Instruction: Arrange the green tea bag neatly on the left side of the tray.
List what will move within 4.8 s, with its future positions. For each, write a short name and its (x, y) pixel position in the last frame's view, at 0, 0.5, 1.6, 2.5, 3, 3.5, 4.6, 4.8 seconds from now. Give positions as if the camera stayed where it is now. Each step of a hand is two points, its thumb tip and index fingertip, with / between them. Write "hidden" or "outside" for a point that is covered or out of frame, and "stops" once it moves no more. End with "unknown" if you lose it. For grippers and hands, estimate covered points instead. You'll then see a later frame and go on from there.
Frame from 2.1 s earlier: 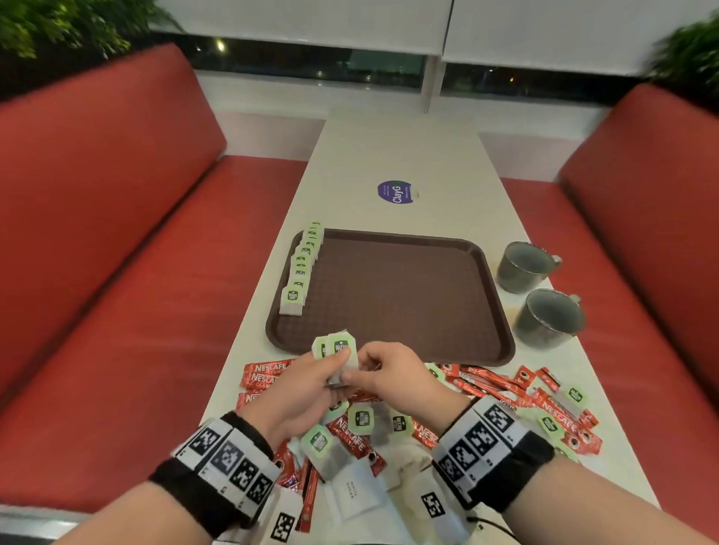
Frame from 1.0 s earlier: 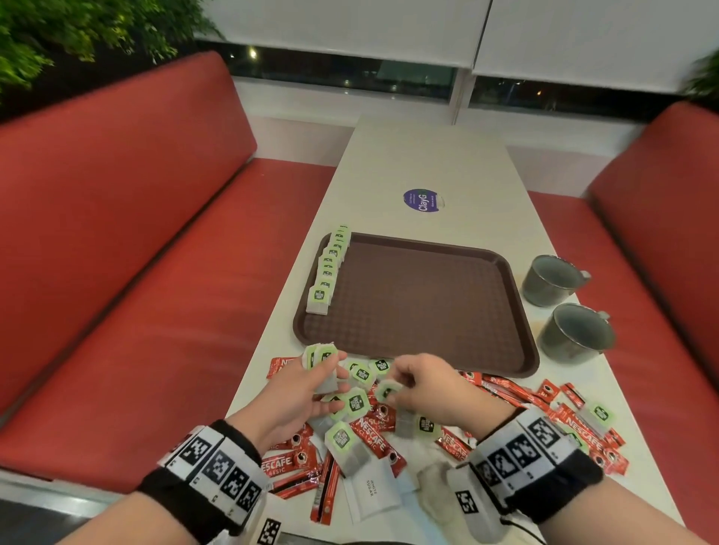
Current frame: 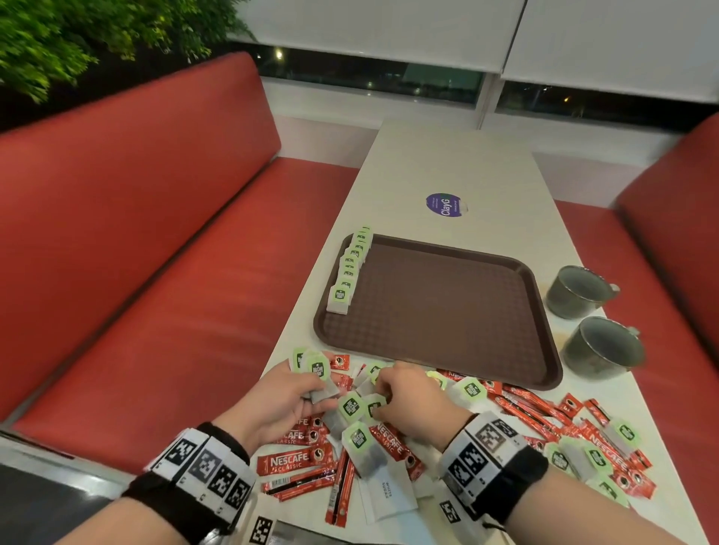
green tea bag stack: (313, 371) (330, 359) (298, 380) (317, 384) (301, 362) (283, 338) (278, 325) (278, 327)
green tea bag: (374, 405) (379, 385) hidden hidden hidden hidden hidden hidden
green tea bag: (363, 447) (363, 447) (367, 449) (323, 387) hidden hidden hidden hidden
green tea bag: hidden hidden hidden hidden (302, 358) (325, 289) (322, 279) (322, 279)
green tea bag: hidden hidden hidden hidden hidden hidden (303, 319) (323, 306)
left hand: (327, 383)/(336, 373) (353, 354)/(359, 360) (322, 395)/(324, 381) (334, 401)/(342, 387) (321, 376)/(330, 361) (291, 344)/(299, 332) (300, 330)/(311, 316) (290, 332)/(300, 315)
right hand: (374, 406)/(379, 396) (382, 375)/(379, 375) (370, 440)/(359, 424) (338, 370)/(340, 361) (319, 376)/(325, 376) (343, 305)/(346, 303) (301, 330)/(309, 326) (322, 315)/(329, 311)

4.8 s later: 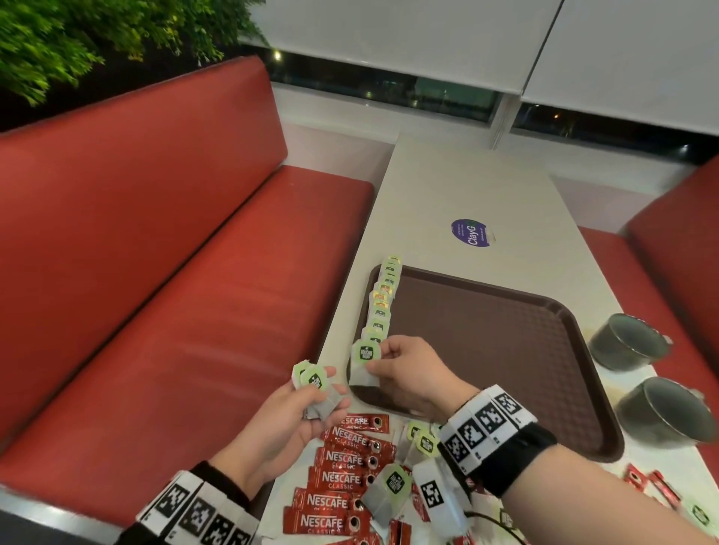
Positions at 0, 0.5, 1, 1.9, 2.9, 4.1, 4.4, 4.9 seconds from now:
green tea bag stack: (315, 387) (301, 393) (310, 395) (301, 399) (307, 400) (313, 397) (323, 400) hidden
green tea bag: (364, 361) (370, 358) (369, 361) (371, 367) (376, 348) hidden hidden hidden
left hand: (328, 394)/(338, 372) (320, 402)/(323, 383) (327, 398)/(333, 385) (313, 397)/(325, 400) (321, 399)/(330, 398) (321, 389)/(340, 388) (336, 411)/(345, 401) (364, 403)/(367, 393)
right hand: (362, 371)/(371, 368) (371, 364)/(383, 359) (368, 352)/(377, 344) (371, 376)/(380, 371) (373, 357)/(387, 338) (375, 358)/(383, 356) (380, 351)/(389, 345) (366, 387)/(375, 388)

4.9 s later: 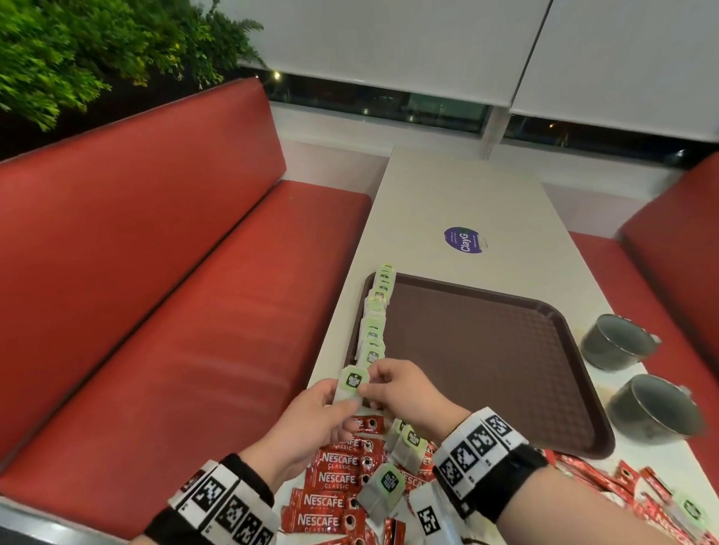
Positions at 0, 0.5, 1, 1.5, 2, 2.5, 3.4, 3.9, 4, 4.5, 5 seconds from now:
green tea bag: (352, 385) (368, 371) stops
left hand: (357, 404)/(360, 394) (323, 410)/(324, 401) (322, 409)/(323, 402) (333, 399)/(334, 396) (319, 402)/(321, 397) (307, 405)/(308, 397) (327, 417)/(329, 407) (291, 462)/(298, 452) (295, 467)/(301, 459) (355, 390)/(362, 374) (359, 355)/(369, 346)
right hand: (359, 389)/(367, 389) (376, 376)/(379, 370) (371, 332)/(378, 337) (387, 288)/(381, 308) (396, 269)/(381, 293) (402, 249)/(385, 274) (404, 335)/(400, 350) (396, 335)/(382, 346) (405, 328)/(394, 345) (446, 458)/(428, 443) (473, 492)/(459, 485)

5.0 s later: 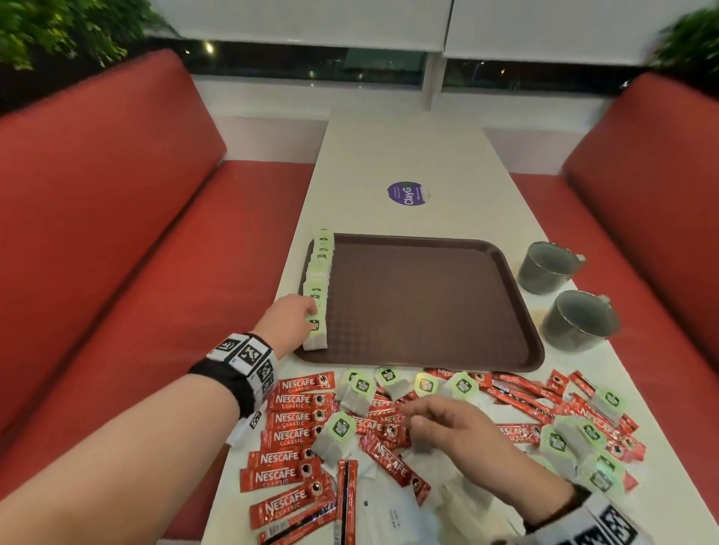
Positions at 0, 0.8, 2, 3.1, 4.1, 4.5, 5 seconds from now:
green tea bag stack: hidden (342, 387) (288, 413) (276, 420) (382, 407) (380, 421) (432, 428)
green tea bag: (458, 389) (458, 389) (458, 389) (458, 389) (461, 392) (456, 389) (448, 427)
left hand: (304, 319)/(314, 310) (351, 410)/(343, 370) (291, 407)/(306, 401) (283, 415)/(296, 401) (394, 406)/(402, 393) (393, 424)/(387, 405) (435, 395)/(465, 409)
right hand: (409, 421)/(396, 417) (356, 400)/(351, 385) (343, 428)/(343, 426) (352, 385)/(345, 368) (473, 375)/(475, 370) (471, 387)/(471, 382) (454, 425)/(465, 424)

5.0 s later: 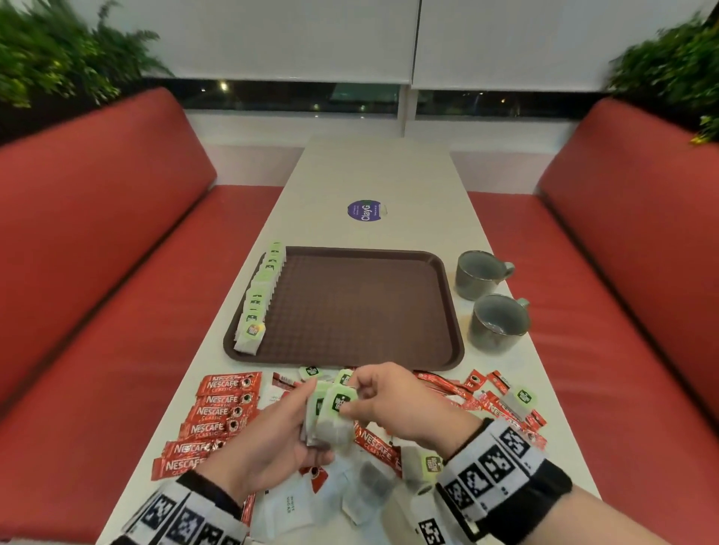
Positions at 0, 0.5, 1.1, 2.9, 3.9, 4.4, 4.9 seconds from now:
green tea bag stack: (318, 411) (270, 406) (297, 398) hidden hidden hidden hidden
green tea bag: (331, 432) (330, 432) (348, 420) hidden hidden hidden hidden
left hand: (323, 380)/(354, 395) (284, 405)/(290, 393) (304, 404)/(318, 389) unknown
right hand: (336, 408)/(345, 407) (330, 424)/(352, 414) (349, 391)/(340, 397) unknown

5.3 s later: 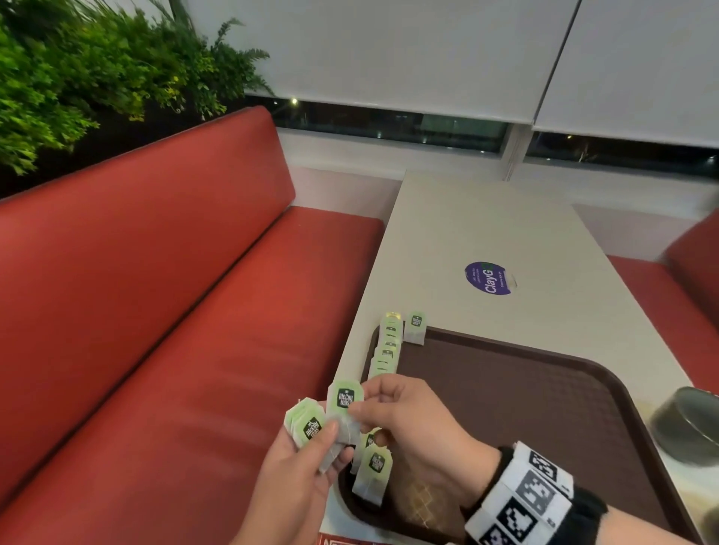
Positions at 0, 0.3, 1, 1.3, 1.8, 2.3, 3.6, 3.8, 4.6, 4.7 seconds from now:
green tea bag stack: (308, 428) (304, 446) (303, 464) (318, 446) (338, 440) (336, 433) (307, 438) (306, 438) (340, 436) (348, 431)
green tea bag: (344, 407) (413, 338) (416, 329) stops
green tea bag: hidden hidden hidden hidden (355, 443) (374, 418) (411, 337) (407, 340) stops
left hand: (336, 425)/(336, 408) (310, 447)/(328, 430) (310, 480)/(327, 448) (330, 458)/(331, 426) (358, 453)/(362, 425) (345, 428)/(360, 414) (313, 434)/(326, 422) (307, 439)/(325, 423) (347, 438)/(359, 418) (360, 434)/(368, 409)
right hand: (347, 412)/(351, 408) (413, 344)/(419, 347) (421, 326)/(428, 322) (385, 339)/(384, 337) (363, 435)/(367, 436) (374, 418)/(384, 418) (422, 339)/(421, 340) (409, 338)/(410, 341) (366, 440)/(376, 448) (367, 438)/(372, 438)

